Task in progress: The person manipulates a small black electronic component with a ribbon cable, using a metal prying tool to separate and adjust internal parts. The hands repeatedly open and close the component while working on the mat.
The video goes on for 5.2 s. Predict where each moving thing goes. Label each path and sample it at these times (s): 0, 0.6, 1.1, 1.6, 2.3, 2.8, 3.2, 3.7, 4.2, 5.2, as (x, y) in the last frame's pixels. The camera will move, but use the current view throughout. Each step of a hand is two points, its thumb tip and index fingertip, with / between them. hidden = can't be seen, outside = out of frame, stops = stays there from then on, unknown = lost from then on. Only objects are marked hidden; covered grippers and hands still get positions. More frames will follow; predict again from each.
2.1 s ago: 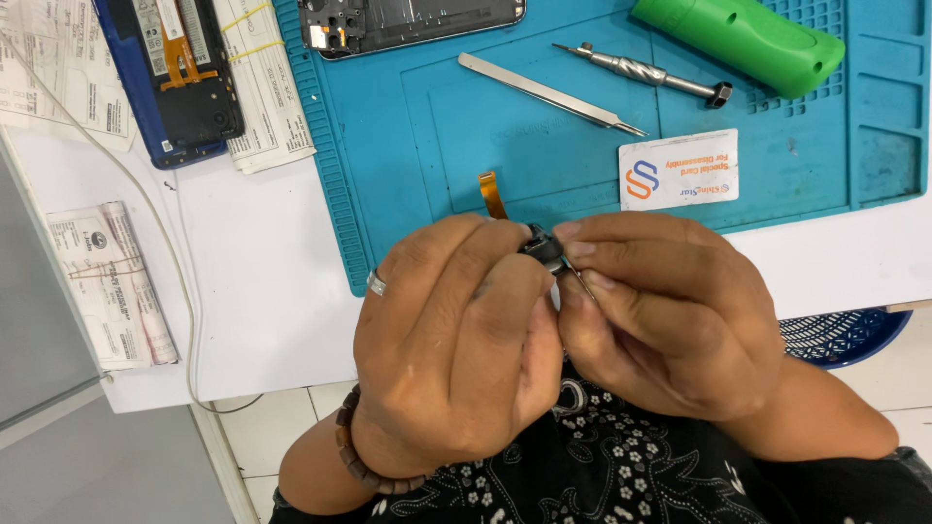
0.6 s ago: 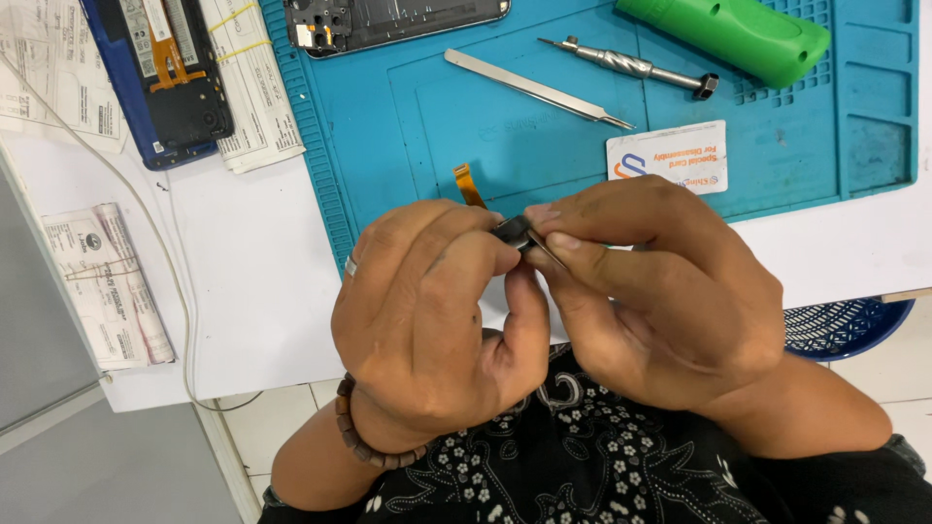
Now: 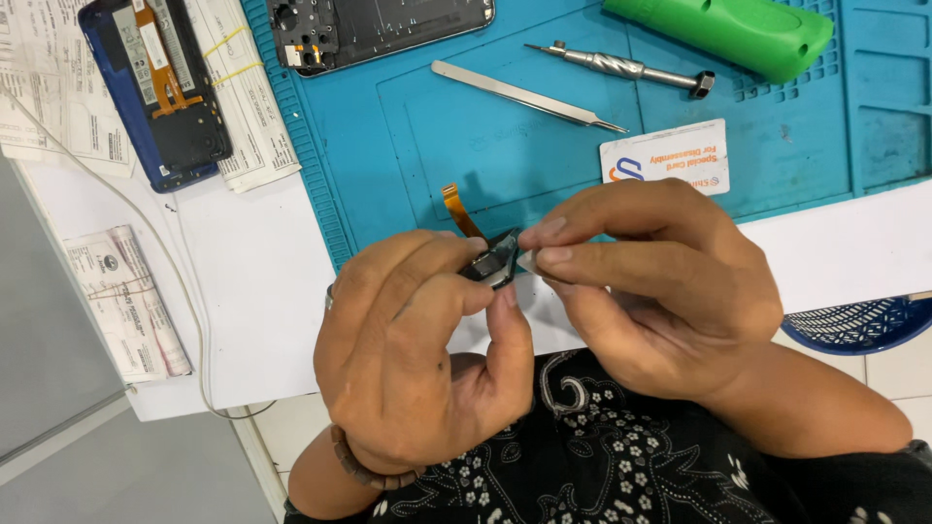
black phone frame with orange ribbon cable: (494, 261) (506, 262) (514, 262) (527, 266) (534, 263) (527, 261) (519, 262) (524, 264) stops
small metal prying pick: (527, 262) (531, 283) (531, 281) (538, 285) (543, 289) (536, 276) (530, 277) (535, 282) (535, 282) (544, 282)
left hand: (497, 290)/(474, 297) (508, 288)/(485, 304) (510, 309)/(500, 297) (530, 321)/(518, 308) (534, 315)/(527, 309) (521, 312)/(508, 301) (515, 310)/(498, 305) (521, 317)/(504, 314) (525, 312)/(508, 309) (525, 319)/(508, 318)
right hand: (562, 260)/(558, 261) (531, 303)/(561, 281) (527, 309)/(562, 288) (538, 309)/(565, 297) (545, 320)/(571, 300) (540, 297)/(553, 286) (541, 294)/(557, 278) (541, 297)/(567, 284) (532, 304)/(568, 289) (565, 297)/(571, 281)

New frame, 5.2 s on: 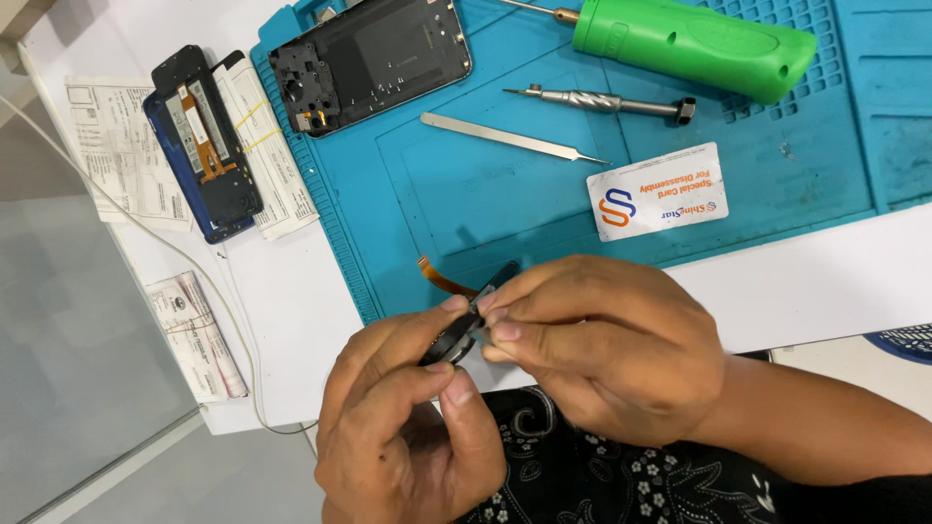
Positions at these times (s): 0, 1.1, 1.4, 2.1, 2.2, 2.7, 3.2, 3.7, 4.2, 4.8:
black phone frame with orange ribbon cable: (465, 320) (468, 322) (470, 323) (475, 324) (474, 324) (475, 327) (477, 327) (482, 327) (492, 321) (492, 322)
small metal prying pick: (481, 335) (484, 338) (484, 339) (492, 345) (491, 346) (493, 347) (493, 348) (499, 347) stops
left hand: (458, 373)/(444, 372) (465, 377)/(447, 373) (467, 384)/(447, 377) (469, 389)/(452, 390) (468, 386)/(452, 387) (469, 388)/(452, 390) (472, 390)/(454, 394) (474, 397)/(461, 400) (482, 396)/(469, 399) (482, 394)/(465, 395)
right hand: (504, 348)/(503, 335) (487, 358)/(505, 342) (486, 349)/(505, 347) (492, 357)/(512, 346) (501, 363)/(513, 349) (500, 362)/(511, 342) (508, 356)/(514, 346) (513, 367)/(509, 337) (529, 347)/(507, 331) (544, 331)/(520, 341)

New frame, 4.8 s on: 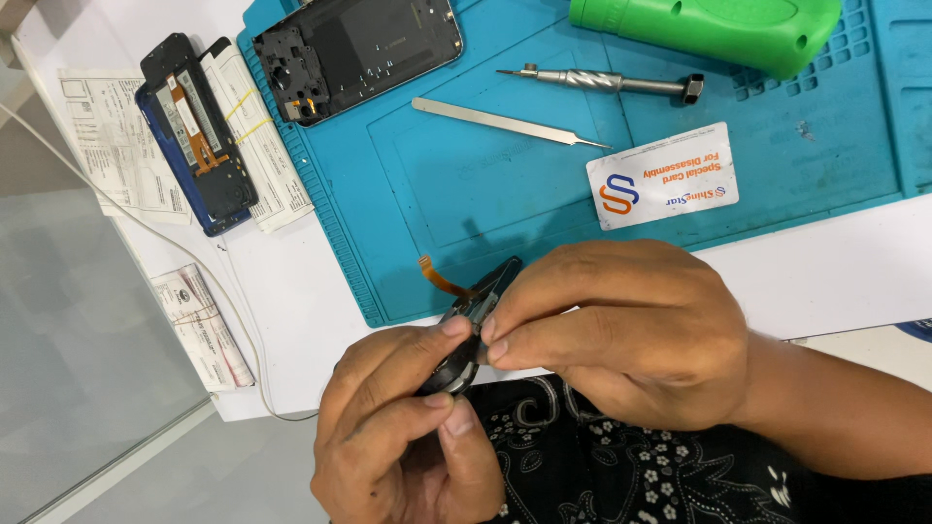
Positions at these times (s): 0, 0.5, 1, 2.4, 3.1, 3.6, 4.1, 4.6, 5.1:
black phone frame with orange ribbon cable: (469, 329) (459, 324) (465, 333) (470, 340) (413, 347) (363, 382) (331, 412) (317, 413) (315, 432)
small metal prying pick: (482, 352) (480, 342) (498, 342) (490, 342) (515, 326) (531, 270) (543, 231) stops
long steel tweezers: (505, 124) (505, 124) (505, 124) (505, 124) (505, 124) (505, 124) (429, 109) (400, 319) (405, 344)
left hand: (457, 406)/(442, 406) (443, 383)/(430, 387) (454, 393)/(445, 394) (466, 403)/(449, 402) (409, 399)/(408, 383) (439, 370)/(370, 414) (357, 481)/(299, 478) (356, 467)/(312, 480) (350, 489)/(317, 476)
right hand: (524, 338)/(498, 349) (498, 346)/(498, 337) (507, 370)/(520, 362) (494, 362)/(512, 365) (502, 357)/(511, 347) (493, 263)/(494, 243) (468, 180)/(463, 165) (259, 455)/(253, 434) (257, 456)/(269, 446)

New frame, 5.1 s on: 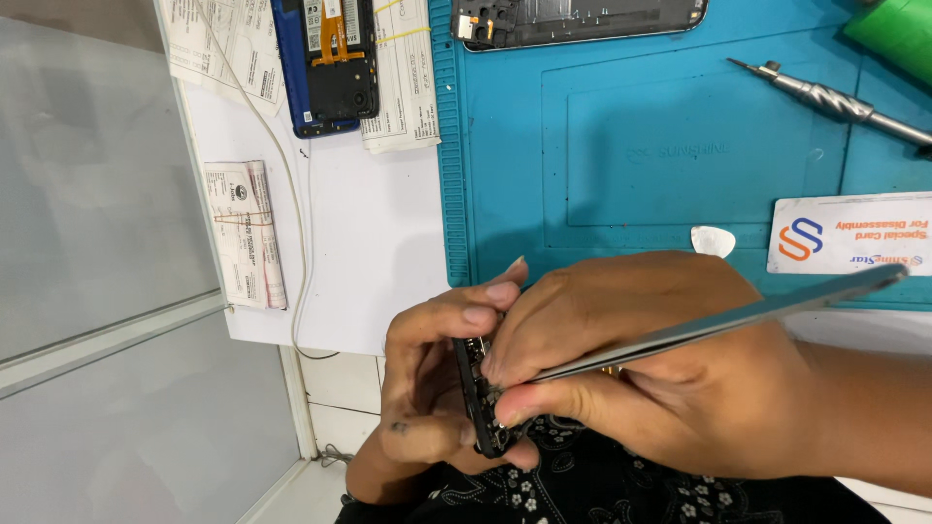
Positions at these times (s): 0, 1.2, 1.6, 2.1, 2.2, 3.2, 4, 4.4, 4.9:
black phone frame with orange ribbon cable: (482, 390) (541, 423) (544, 427) (541, 427) (542, 426) (540, 432) (506, 463) (525, 450) (528, 453)
long steel tweezers: (699, 327) (716, 280) (724, 305) (787, 480) (791, 480) (826, 412) (808, 404) (804, 364) (822, 356)
left hand: (523, 465)/(483, 440) (548, 445)/(538, 342) (557, 452)/(541, 357) (557, 455)/(549, 347) (572, 465)/(551, 400) (551, 516)/(552, 452) outside/(510, 436) (557, 506)/(517, 430) (564, 507)/(512, 431)
right hand: (504, 408)/(499, 399) (545, 403)/(545, 404) (535, 429)/(551, 429) (560, 469)/(562, 457) (560, 471)/(566, 457) (594, 462)/(595, 420) (593, 456)/(600, 424) (578, 435)/(593, 426) (584, 431)/(604, 423)

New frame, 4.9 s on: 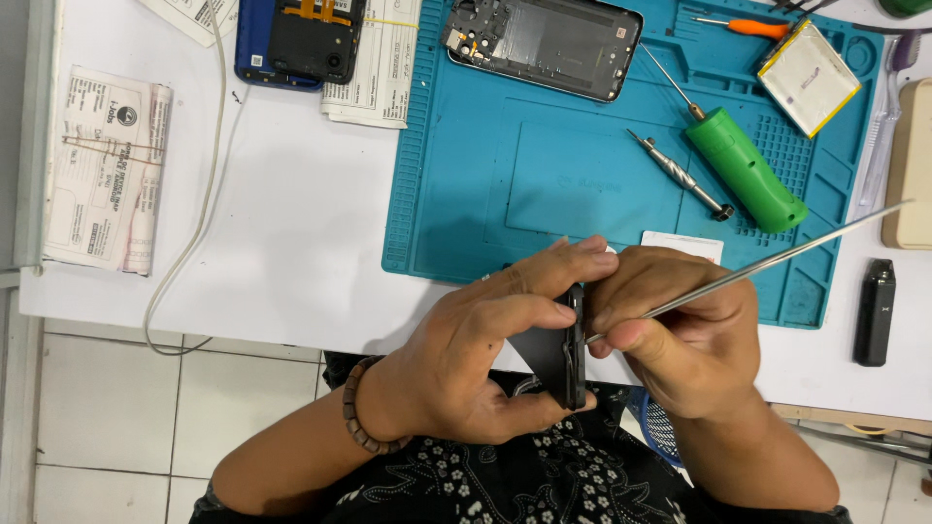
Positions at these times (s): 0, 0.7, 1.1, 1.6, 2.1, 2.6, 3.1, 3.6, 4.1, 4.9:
black phone frame with orange ribbon cable: (565, 348) (584, 350) (588, 353) (597, 361) (606, 306) (588, 300) (588, 303) (595, 295) (566, 299) (580, 298)
long steel tweezers: (751, 269) (751, 244) (802, 262) (773, 222) (702, 158) (689, 161) (681, 150) (607, 128) (515, 132) (521, 127)
left hand: (579, 400)/(573, 316) (610, 399)/(597, 303) (624, 399)/(594, 297) (611, 447)/(595, 302) (653, 348)/(580, 266) (605, 350)/(603, 218) (656, 233)/(695, 202) (623, 204)/(611, 222) (558, 218)/(562, 246) (574, 240)/(588, 264)
right hand: (613, 325)/(597, 341) (627, 316)/(614, 340) (618, 337)/(610, 345) (632, 338)/(609, 337) (615, 288)/(608, 276) (595, 294)/(598, 283) (594, 277)/(637, 286) (618, 330)/(647, 305) (591, 342)/(611, 295) (592, 316)/(655, 324)

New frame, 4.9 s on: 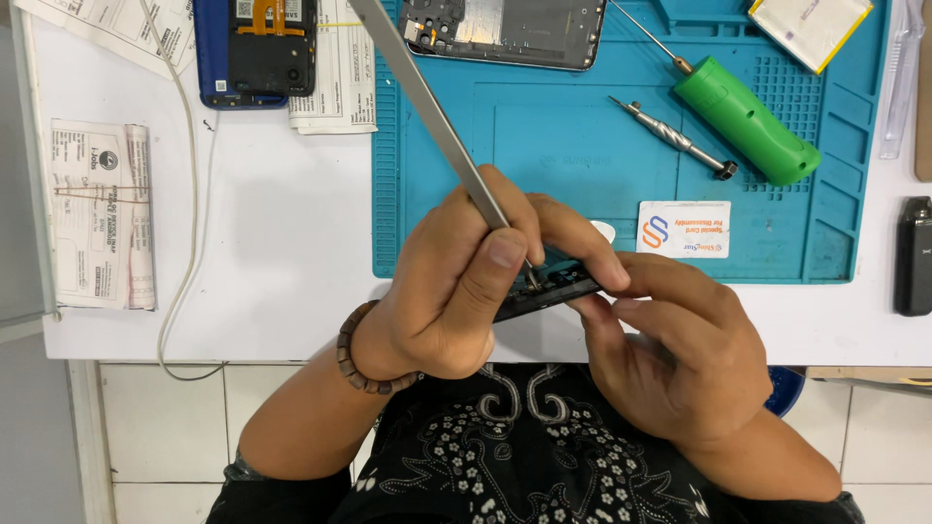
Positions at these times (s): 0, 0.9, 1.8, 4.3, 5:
black phone frame with orange ribbon cable: (548, 290) (559, 291) (524, 295) (523, 303) (506, 267)
long steel tweezers: (437, 124) (499, 127) (500, 136) (495, 148) (296, 75)
left hand: (510, 238)/(537, 258) (539, 246)/(574, 268) (505, 246)/(527, 279) (493, 258)/(541, 274) (339, 119)/(361, 151)
right hand: (577, 302)/(638, 306) (618, 244)/(622, 219) (627, 244)/(630, 239) (580, 343)/(547, 321) (650, 294)/(583, 284)

